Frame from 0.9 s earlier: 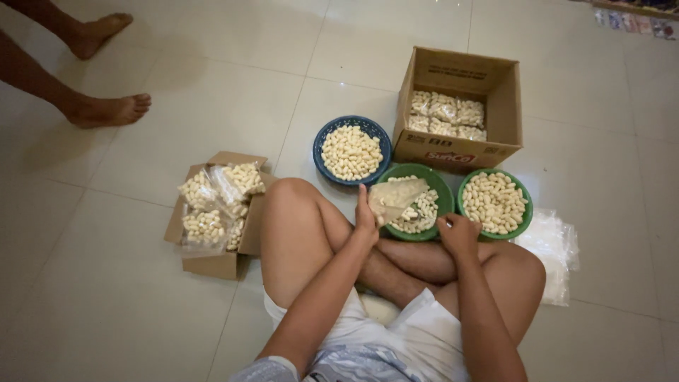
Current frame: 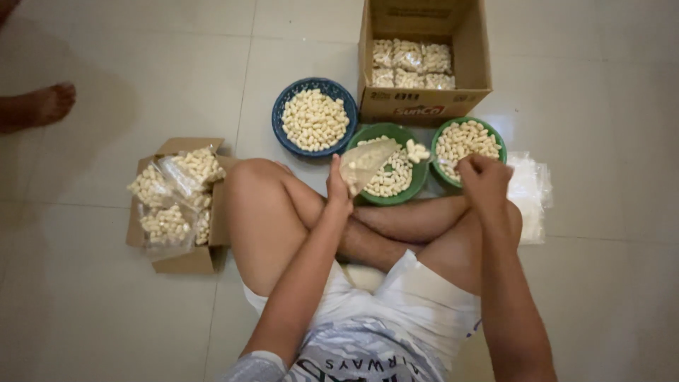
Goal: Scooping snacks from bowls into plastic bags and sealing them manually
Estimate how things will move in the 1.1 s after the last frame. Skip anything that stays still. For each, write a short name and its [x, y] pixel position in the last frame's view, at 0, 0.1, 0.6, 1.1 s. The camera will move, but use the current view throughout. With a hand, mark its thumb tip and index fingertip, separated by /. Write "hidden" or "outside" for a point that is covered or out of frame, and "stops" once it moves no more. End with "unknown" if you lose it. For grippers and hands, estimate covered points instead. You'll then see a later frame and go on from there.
metal spoon: [433, 157] [439, 150] [410, 149] [397, 143]
right hand: [463, 163]/[462, 167] [475, 157]/[470, 161] [440, 144]/[441, 150] [424, 145]/[423, 145]

